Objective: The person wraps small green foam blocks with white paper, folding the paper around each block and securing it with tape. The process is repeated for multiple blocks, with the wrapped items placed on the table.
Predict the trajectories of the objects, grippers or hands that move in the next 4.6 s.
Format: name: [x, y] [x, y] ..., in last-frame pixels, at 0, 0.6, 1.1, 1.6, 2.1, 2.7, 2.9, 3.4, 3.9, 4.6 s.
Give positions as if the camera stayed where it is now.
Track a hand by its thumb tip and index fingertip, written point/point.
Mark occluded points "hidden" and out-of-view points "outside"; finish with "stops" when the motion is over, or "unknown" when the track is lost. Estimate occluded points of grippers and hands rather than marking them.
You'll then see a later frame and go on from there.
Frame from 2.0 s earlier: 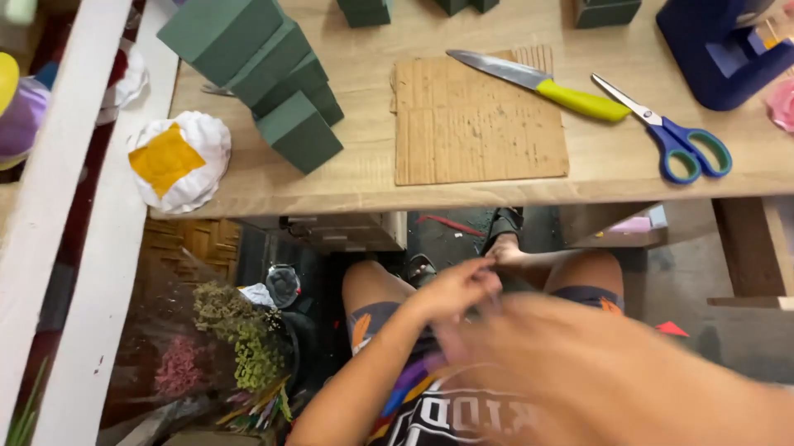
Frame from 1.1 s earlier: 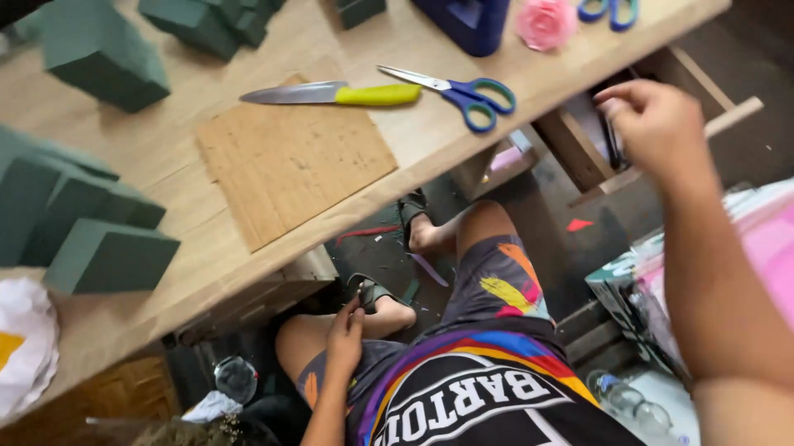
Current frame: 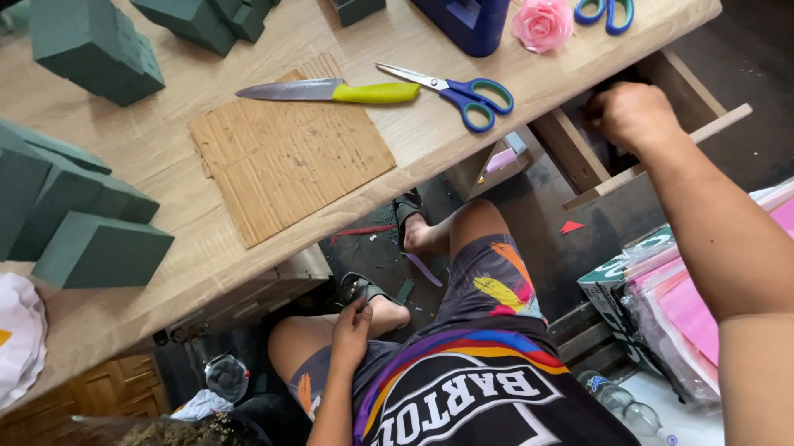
translucent white paper sheet: hidden [649, 112] [534, 226] [370, 212] [395, 278] [355, 265] [362, 234] [408, 261] [374, 222] [368, 271]
green foam block: [74, 32] [74, 32] hidden hidden hidden hidden hidden [64, 13] [239, 145] [317, 222]
left hand: [368, 308]/[364, 298] [371, 300]/[370, 288] [368, 284]/[419, 226] [366, 288]/[355, 246] [318, 297]/[296, 255] [332, 220]/[337, 203] [282, 129]/[276, 93] [101, 17]/[14, 2] [265, 172]/[171, 111] [342, 260]/[268, 199]
right hand: [591, 123]/[587, 117] [671, 82]/[671, 87] [570, 130]/[565, 139] [398, 175]/[399, 182] [424, 213]/[410, 200] [376, 227]/[369, 217] [380, 210]/[384, 213] [411, 213]/[423, 227] [374, 169]/[384, 189] [352, 250]/[341, 213]

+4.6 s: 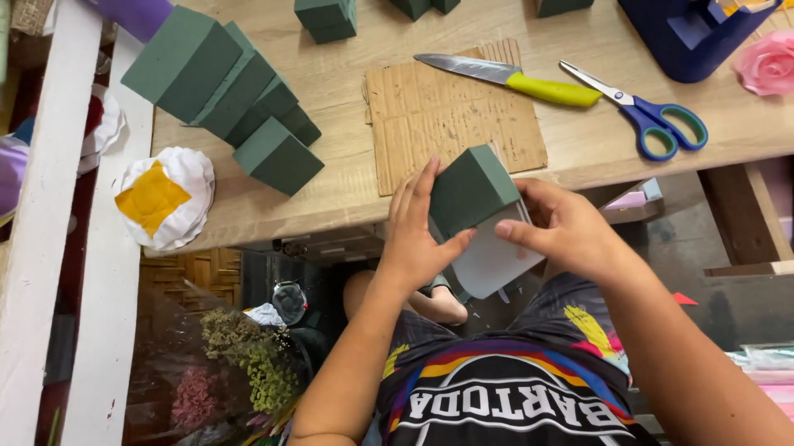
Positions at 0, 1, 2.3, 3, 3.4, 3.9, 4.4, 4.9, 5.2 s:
translucent white paper sheet: [499, 254] [565, 318] [569, 329] [568, 327] [570, 328] [574, 331] [572, 331] [546, 266] [532, 270]
green foam block: [471, 192] [489, 243] [486, 258] [489, 258] [491, 259] [491, 263] [490, 260] [464, 216] [477, 203]
left hand: [475, 235]/[435, 157] [457, 246]/[471, 206] [464, 248]/[483, 209] [464, 247]/[483, 207] [466, 250]/[485, 206] [468, 257]/[485, 202] [462, 254]/[479, 221] [444, 226]/[443, 187] [459, 223]/[443, 183]
right hand: [496, 229]/[493, 192] [513, 271]/[516, 228] [543, 274]/[535, 274] [537, 277]/[534, 276] [540, 278]/[532, 272] [542, 282]/[532, 273] [544, 273]/[539, 264] [547, 248]/[562, 249] [526, 241]/[549, 246]

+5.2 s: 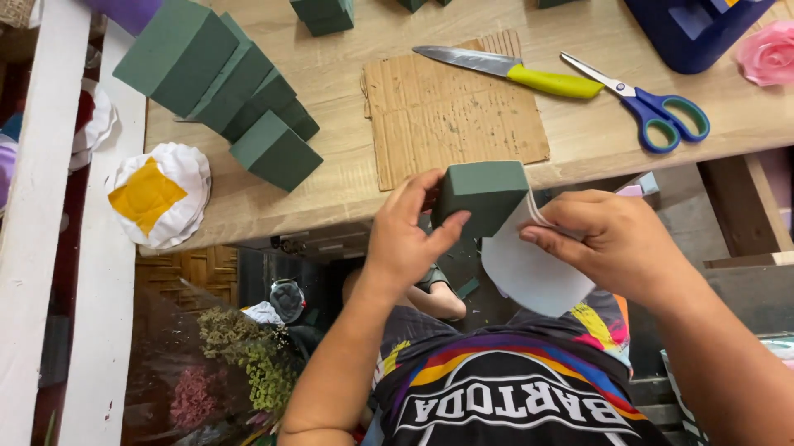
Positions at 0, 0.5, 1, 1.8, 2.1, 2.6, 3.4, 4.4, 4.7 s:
translucent white paper sheet: [536, 263] [524, 259] [510, 243] [542, 264] [532, 254] [520, 242] [508, 256] [519, 257] [521, 244]
green foam block: [480, 196] [493, 196] [486, 189] [495, 214] [508, 251] [477, 228] [484, 233] [507, 254] [504, 244]
left hand: [462, 216]/[446, 176] [487, 226]/[460, 192] [493, 228]/[449, 198] [484, 244]/[463, 218] [481, 264]/[523, 202] [495, 245]/[490, 203] [501, 240]/[500, 212] [481, 225]/[482, 215] [474, 220]/[472, 214]
right hand: [530, 234]/[553, 239] [521, 217]/[529, 210] [495, 249]/[499, 220] [530, 283]/[509, 207] [559, 275]/[517, 217] [516, 254]/[512, 213] [515, 228]/[507, 221] [528, 234]/[521, 196] [544, 238]/[545, 195]

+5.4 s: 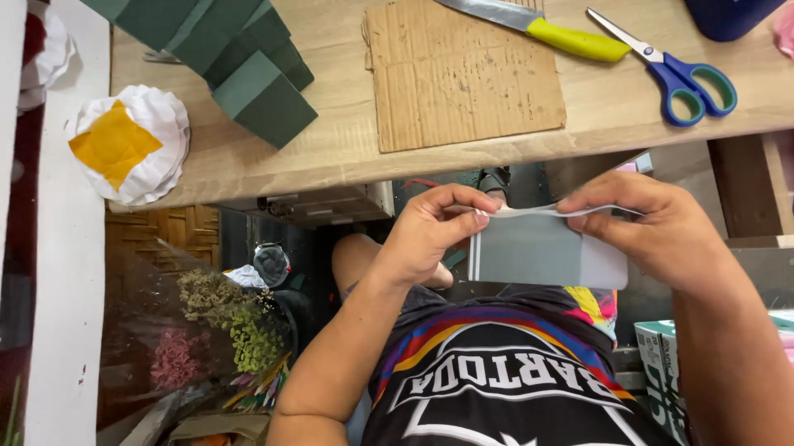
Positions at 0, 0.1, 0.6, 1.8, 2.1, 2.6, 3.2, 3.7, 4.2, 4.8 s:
translucent white paper sheet: [546, 250] [553, 254] [571, 268] [543, 218] [537, 214] [522, 207] [495, 202] [482, 188] [483, 169] [470, 167]
green foam block: [528, 249] [533, 253] [550, 267] [524, 211] [521, 209] [508, 206] [475, 203] [462, 190] [462, 174] [453, 172]
left hand: [485, 216]/[491, 209] [488, 219]/[495, 212] [499, 220]/[506, 222] [507, 217]/[502, 143] [510, 217]/[504, 185] [492, 206]/[485, 185] [455, 211]/[448, 173] [442, 197]/[436, 162] [443, 176]/[433, 158] [462, 176]/[441, 166]
right hand: [574, 221]/[567, 209] [581, 226]/[572, 216] [621, 237]/[593, 236] [555, 230]/[530, 169] [549, 227]/[526, 165] [556, 220]/[539, 138] outside outside [695, 34]/[699, 39] [488, 180]/[507, 172]

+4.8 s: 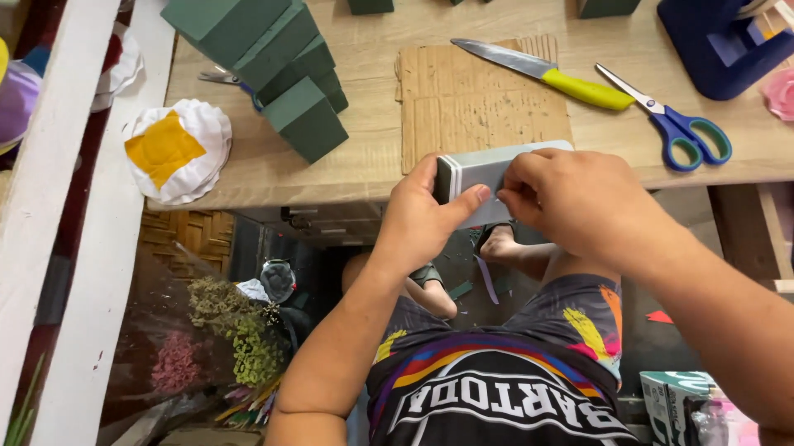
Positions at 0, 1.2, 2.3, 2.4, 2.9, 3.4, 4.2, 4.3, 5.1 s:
translucent white paper sheet: [490, 183] [490, 203] [506, 185] [516, 185] [481, 191] [479, 188] [509, 200] [519, 196] [516, 201]
green foam block: [474, 187] [472, 205] [488, 189] [499, 189] [466, 195] [466, 194] [497, 202] stops
left hand: [483, 189]/[464, 180] [460, 207]/[449, 180] [473, 191]/[459, 176] [484, 188]/[471, 178] [469, 197]/[474, 183] [468, 198]/[479, 185] [480, 213]/[479, 186] [476, 211]/[476, 184] [468, 217]/[470, 180]
right hand: [505, 197]/[523, 192] outside/[789, 24] [697, 124]/[665, 112] [625, 155]/[600, 147] [483, 214]/[492, 205] [475, 212]/[494, 206] [533, 199]/[570, 184] [575, 174]/[605, 159] [550, 208]/[548, 142]

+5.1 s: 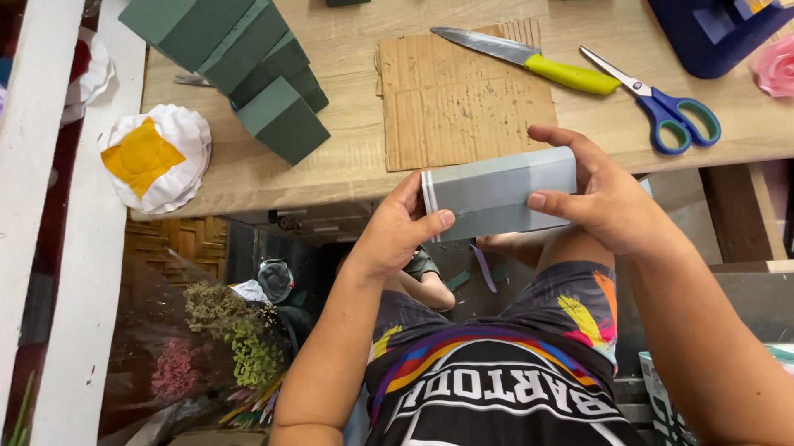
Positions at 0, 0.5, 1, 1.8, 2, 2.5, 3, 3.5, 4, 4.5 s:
translucent white paper sheet: [500, 195] [501, 190] [504, 186] [488, 182] [491, 182] [490, 193] [495, 205] [484, 185] [486, 205] [492, 121]
green foam block: [484, 198] [484, 194] [486, 190] [499, 216] [500, 218] [491, 210] [496, 183] [482, 167] [474, 201] [477, 140]
left hand: [451, 213]/[453, 175] [429, 192]/[426, 147] [457, 205]/[447, 172] [476, 231]/[476, 196] [474, 228]/[475, 197] [477, 237]/[468, 188] [474, 231]/[456, 182] [476, 217]/[454, 171] [461, 199]/[444, 131] [462, 167]/[421, 112]
right hand: [533, 201]/[530, 132] [531, 200]/[539, 123] [536, 200]/[539, 130] [518, 242]/[517, 182] [517, 243]/[518, 189] [496, 238]/[502, 183] [501, 223]/[516, 176] [493, 210]/[505, 153] [504, 204]/[486, 142] [498, 163]/[528, 94]

